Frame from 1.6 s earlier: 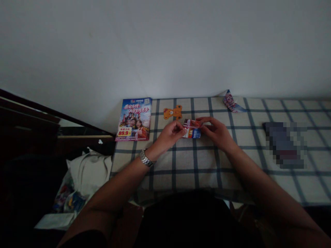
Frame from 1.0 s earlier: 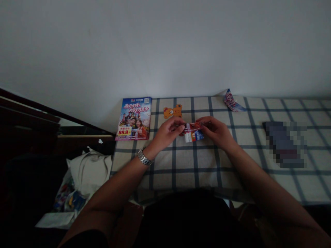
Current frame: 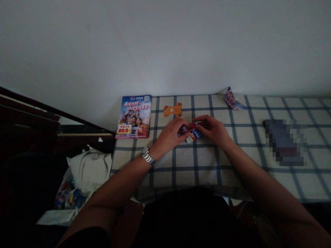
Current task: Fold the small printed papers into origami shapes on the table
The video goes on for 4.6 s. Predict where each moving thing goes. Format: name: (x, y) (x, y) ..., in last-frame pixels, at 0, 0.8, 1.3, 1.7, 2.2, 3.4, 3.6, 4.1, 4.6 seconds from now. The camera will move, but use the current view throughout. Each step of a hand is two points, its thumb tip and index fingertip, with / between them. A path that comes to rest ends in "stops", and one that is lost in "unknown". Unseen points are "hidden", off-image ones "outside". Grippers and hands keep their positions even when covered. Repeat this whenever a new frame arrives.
left hand: (191, 134)/(189, 127) (187, 129)/(187, 126) (185, 128)/(187, 124) (186, 129)/(187, 125) (188, 129)/(188, 126) (188, 127)/(186, 125) (188, 128)/(186, 127) (187, 127)/(184, 128) (186, 127)/(182, 123)
right hand: (196, 127)/(194, 120) (191, 130)/(191, 122) (195, 129)/(188, 123) (192, 130)/(187, 125) (193, 130)/(189, 126) (198, 126)/(199, 123) (199, 124)/(200, 122) (199, 124)/(201, 123) (199, 124)/(199, 120)

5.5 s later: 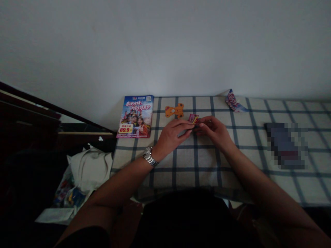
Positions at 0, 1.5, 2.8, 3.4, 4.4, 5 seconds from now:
small folded red and blue printed paper: (193, 123) (192, 130) (189, 132) stops
left hand: (191, 131)/(195, 127) (188, 130)/(189, 124) (187, 130)/(188, 127) (188, 130)/(188, 127) (189, 133)/(190, 129) (189, 134)/(187, 129)
right hand: (200, 125)/(201, 123) (198, 126)/(199, 124) (193, 132)/(190, 126) (195, 132)/(189, 126) (193, 134)/(192, 133) (195, 132)/(192, 130)

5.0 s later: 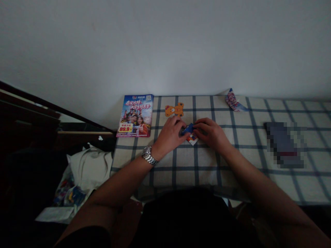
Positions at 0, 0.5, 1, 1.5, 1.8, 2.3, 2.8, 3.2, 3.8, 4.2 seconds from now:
left hand: (189, 133)/(187, 128) (189, 132)/(188, 128) (188, 131)/(191, 124) (192, 132)/(191, 123) (186, 124)/(191, 121) (189, 130)/(189, 122) (189, 129)/(187, 121) (189, 128)/(189, 122) (189, 129)/(189, 127) (191, 129)/(190, 128)
right hand: (195, 131)/(192, 129) (196, 130)/(194, 126) (198, 129)/(195, 120) (199, 128)/(199, 125) (199, 133)/(199, 131) (198, 133)/(196, 131) (199, 128)/(197, 123) (197, 130)/(198, 121) (197, 129)/(197, 125) (197, 130)/(196, 125)

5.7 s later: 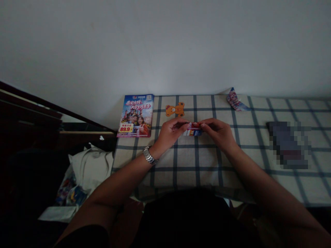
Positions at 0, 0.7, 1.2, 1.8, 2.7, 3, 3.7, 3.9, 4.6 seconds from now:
small folded red and blue printed paper: (192, 130) (194, 136) (196, 139) (196, 140) (196, 141) (196, 142) (196, 144) (195, 142) (193, 141)
left hand: (191, 126)/(189, 125) (193, 128)/(193, 126) (195, 131)/(195, 131) (195, 133)/(195, 132) (196, 133)/(195, 133) (196, 134)/(195, 134) (197, 135)/(195, 135) (196, 134)/(194, 135) (195, 133)/(192, 134)
right hand: (201, 126)/(199, 125) (197, 130)/(196, 127) (198, 131)/(197, 130) (198, 133)/(197, 133) (199, 132)/(198, 131) (198, 132)/(198, 132) (198, 134)/(198, 133) (197, 133)/(197, 132) (196, 133)/(195, 132)

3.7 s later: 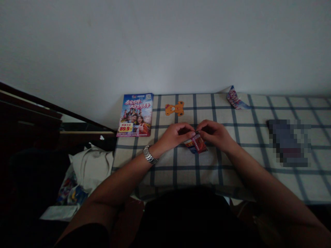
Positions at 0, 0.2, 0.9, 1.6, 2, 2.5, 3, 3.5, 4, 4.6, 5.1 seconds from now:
small folded red and blue printed paper: (196, 143) (195, 141) (193, 140) (191, 131) (193, 132) (194, 134) (193, 134) (192, 134) (190, 134) (193, 132) (193, 131)
left hand: (197, 134)/(195, 134) (196, 133)/(194, 134) (195, 132)/(192, 132) (188, 122)/(185, 125) (189, 124)/(186, 123) (191, 128)/(192, 126) (192, 127)/(190, 126) (192, 128)/(192, 126) (191, 128)/(191, 126) (190, 124)/(189, 125) (189, 123)/(188, 126)
right hand: (197, 132)/(198, 132) (197, 132)/(196, 131) (195, 132)/(195, 131) (198, 129)/(198, 122) (199, 127)/(200, 125) (197, 129)/(198, 126) (199, 127)/(196, 124) (199, 128)/(196, 125) (200, 127)/(195, 125) (200, 125)/(199, 126) (201, 124)/(200, 126)

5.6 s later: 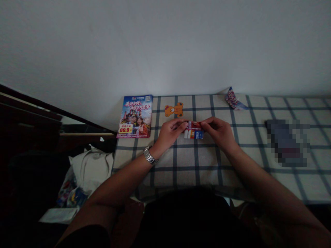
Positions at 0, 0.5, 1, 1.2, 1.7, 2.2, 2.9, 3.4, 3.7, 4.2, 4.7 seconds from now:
left hand: (188, 123)/(188, 124) (189, 124)/(186, 127) (193, 129)/(190, 130) (193, 129)/(190, 130) (189, 125)/(191, 126) (190, 125)/(189, 126) (188, 123)/(191, 125) (189, 124)/(191, 126) (192, 130)/(192, 130) (190, 127)/(188, 129) (192, 131)/(192, 125)
right hand: (201, 124)/(200, 126) (200, 124)/(200, 126) (197, 127)/(196, 129) (197, 127)/(196, 128) (200, 124)/(200, 126) (199, 125)/(199, 126) (200, 125)/(198, 125) (201, 124)/(199, 125) (198, 128)/(197, 128) stops

